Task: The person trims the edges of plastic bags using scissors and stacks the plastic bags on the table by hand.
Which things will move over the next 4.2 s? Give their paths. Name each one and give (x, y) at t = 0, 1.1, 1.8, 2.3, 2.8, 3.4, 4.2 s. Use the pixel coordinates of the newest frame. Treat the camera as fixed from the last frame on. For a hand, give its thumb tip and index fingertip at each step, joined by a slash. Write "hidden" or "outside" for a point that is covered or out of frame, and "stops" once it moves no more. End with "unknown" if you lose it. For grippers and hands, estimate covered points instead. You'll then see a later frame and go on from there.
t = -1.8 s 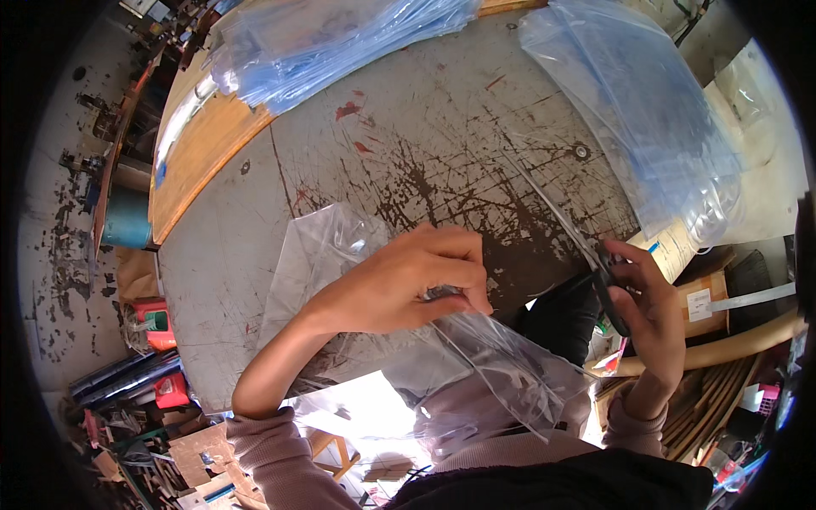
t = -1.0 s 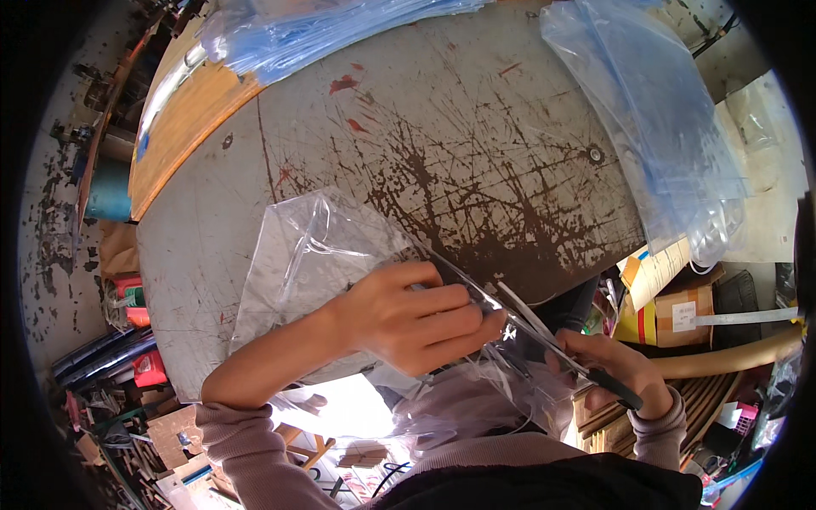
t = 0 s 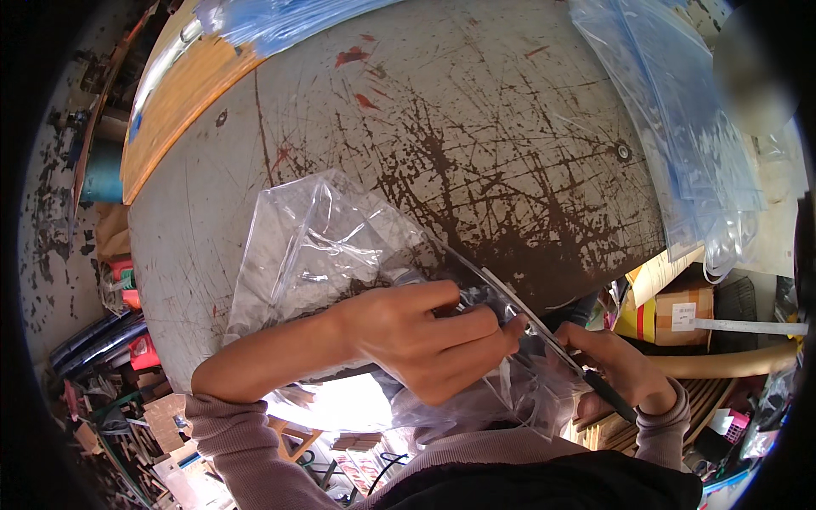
black-handled scissors: (564, 353) (562, 347) (559, 341) (556, 334) (573, 322) (582, 303) (586, 325)
clear plastic bag with handles: (380, 300) (374, 298) (372, 297) (367, 295) (366, 305) (356, 302) (343, 299)
left hand: (496, 326)/(511, 328) (495, 328)/(506, 319) (498, 314)/(507, 311) (497, 314)/(502, 312) (429, 218)/(408, 192) unknown
right hand: (565, 425)/(552, 355) (566, 416)/(551, 351) (560, 424)/(550, 349) (567, 412)/(548, 349) (590, 401)/(558, 344) (572, 370)/(567, 316) (567, 393)/(570, 336)

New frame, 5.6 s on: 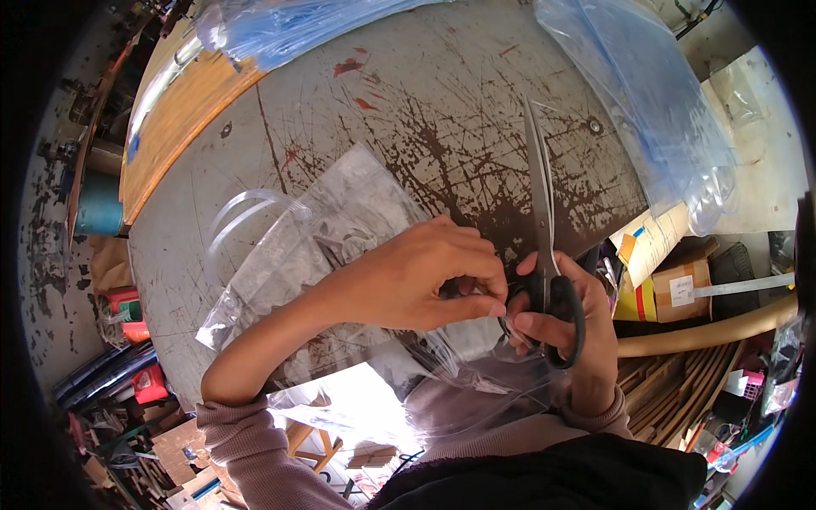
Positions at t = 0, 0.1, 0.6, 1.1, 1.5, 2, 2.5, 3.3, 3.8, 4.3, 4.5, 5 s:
black-handled scissors: (546, 255) (553, 256) (557, 263) (588, 284) (560, 295) (552, 288) (548, 288) (528, 296) (521, 293) (564, 281) (592, 264) (578, 270)
clear plastic bag with handles: (363, 280) (364, 281) (365, 285) (364, 286) (374, 284) (374, 282) (370, 281) (370, 273) (378, 266) (366, 278) (352, 282) (63, 161)
left hand: (489, 317)/(489, 306) (489, 316)/(489, 306) (494, 309)/(487, 302) (487, 304)/(487, 299) (454, 239)/(457, 232) (453, 240)/(458, 226) (437, 224)/(442, 219) (457, 259)/(477, 249) (448, 248)/(463, 233) (384, 204)/(392, 173) (361, 205)/(359, 179) unknown
right hand: (517, 319)/(523, 267) (519, 328)/(528, 267) (522, 342)/(531, 276) (556, 377)/(587, 302) (553, 356)/(579, 295) (551, 342)/(573, 285) (552, 341)/(572, 287) (550, 352)/(562, 278) (561, 361)/(562, 285) (591, 334)/(594, 281) (600, 323)/(615, 272) (566, 339)/(581, 281)

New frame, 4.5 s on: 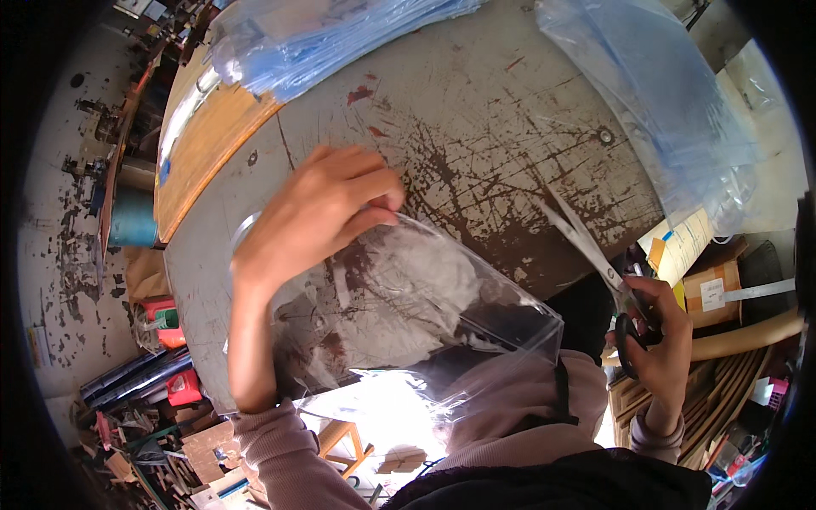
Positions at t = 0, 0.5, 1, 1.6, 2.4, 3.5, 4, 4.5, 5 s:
black-handled scissors: (611, 277) (596, 284) (573, 316) (540, 303) (572, 348) (580, 363) (575, 348) (568, 347) (549, 348)
clear plastic bag with handles: (376, 300) (100, 195) (518, 166) (399, 276) (397, 271) (403, 272) (405, 272) (399, 275) (382, 270)
left hand: (383, 229)/(379, 206) (45, 319)/(38, 288) (467, 369)/(428, 418) (536, 353)/(529, 324) (501, 365)/(521, 320) (504, 354)/(541, 320) (494, 362)/(540, 320) (493, 352)/(524, 299) (472, 308)/(487, 298)
right hand: (619, 336)/(633, 285) (583, 352)/(599, 295) (539, 397)/(533, 322) (546, 369)/(533, 305) (577, 410)/(553, 357) (575, 430)/(559, 363) (584, 413)/(558, 352) (573, 406)/(554, 361) (559, 416)/(540, 367)

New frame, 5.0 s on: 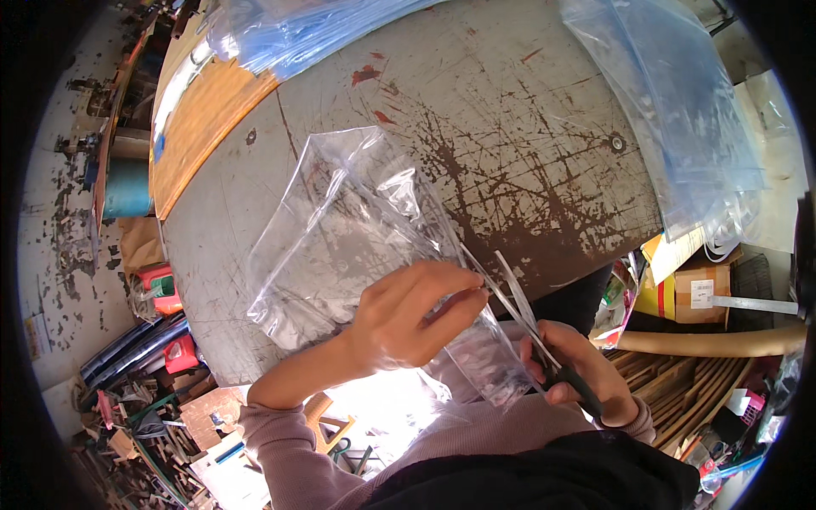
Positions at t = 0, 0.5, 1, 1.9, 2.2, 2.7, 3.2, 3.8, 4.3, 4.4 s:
black-handled scissors: (535, 342) (538, 340) (541, 334) (542, 327) (538, 319) (542, 321) (540, 320) stops
left hand: (465, 301)/(480, 294) (470, 298)/(477, 290) (483, 313)/(503, 296) (490, 313)/(510, 296) (491, 315)/(510, 296) (492, 317)/(510, 299) (492, 321)/(512, 300) stops
right hand: (539, 409)/(525, 357) (533, 411)/(524, 353) (553, 402)/(524, 344) (544, 394)/(535, 342) (552, 389)/(535, 337) (548, 395)/(539, 331) (553, 394)/(540, 323) (550, 390)/(538, 322) (542, 388)/(535, 315) (540, 386)/(536, 313)

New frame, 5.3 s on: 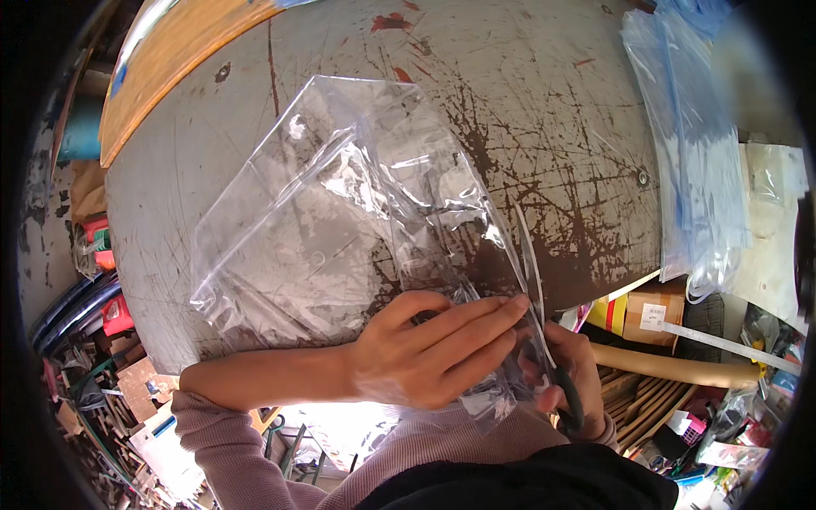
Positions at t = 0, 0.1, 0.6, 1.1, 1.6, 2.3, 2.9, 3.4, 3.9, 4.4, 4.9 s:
black-handled scissors: (541, 339) (539, 337) (634, 281) (586, 202) (585, 202) (583, 202) (583, 202) (583, 202) (585, 202) (590, 273) (528, 365)
clear plastic bag with handles: (361, 236) (361, 236) (359, 243) (352, 244) (346, 244) (344, 241) (356, 253) stops
left hand: (490, 348)/(506, 331) (492, 347)/(509, 330) (467, 328)/(512, 326) (476, 342)/(487, 349) (489, 351)/(508, 357) (483, 349)/(496, 363) (481, 359)/(501, 372) (473, 361)/(490, 369) (462, 346)/(501, 321) stops
right hand: (536, 409)/(521, 337) (532, 406)/(521, 337) (584, 356)/(622, 287) (599, 270)/(621, 234) (585, 286)/(602, 251) (513, 333)/(515, 318) (608, 193)/(626, 188) (505, 340)/(517, 324) (576, 281)/(598, 255) (592, 345)/(614, 271) (506, 422)/(508, 360)

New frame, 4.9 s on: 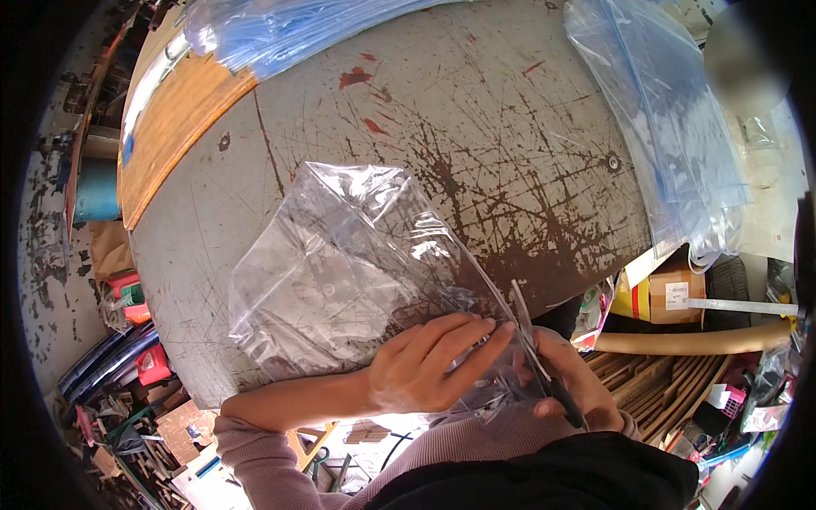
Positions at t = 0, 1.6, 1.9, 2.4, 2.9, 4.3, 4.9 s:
black-handled scissors: (535, 362) (530, 342) (607, 282) (557, 211) stops
clear plastic bag with handles: (365, 287) (364, 284) (365, 285) (365, 280) (366, 280) (369, 280) (349, 263)
left hand: (471, 346)/(499, 329) (464, 347)/(496, 318) (460, 336)/(514, 321) (483, 343)/(506, 336) (486, 345)/(516, 337) (482, 354)/(516, 328) (449, 283)/(456, 271)
right hand: (523, 419)/(520, 360) (541, 416)/(512, 345) (574, 351)/(598, 283) (588, 272)/(595, 225) (587, 278)/(588, 233) outside (512, 309)/(514, 266)

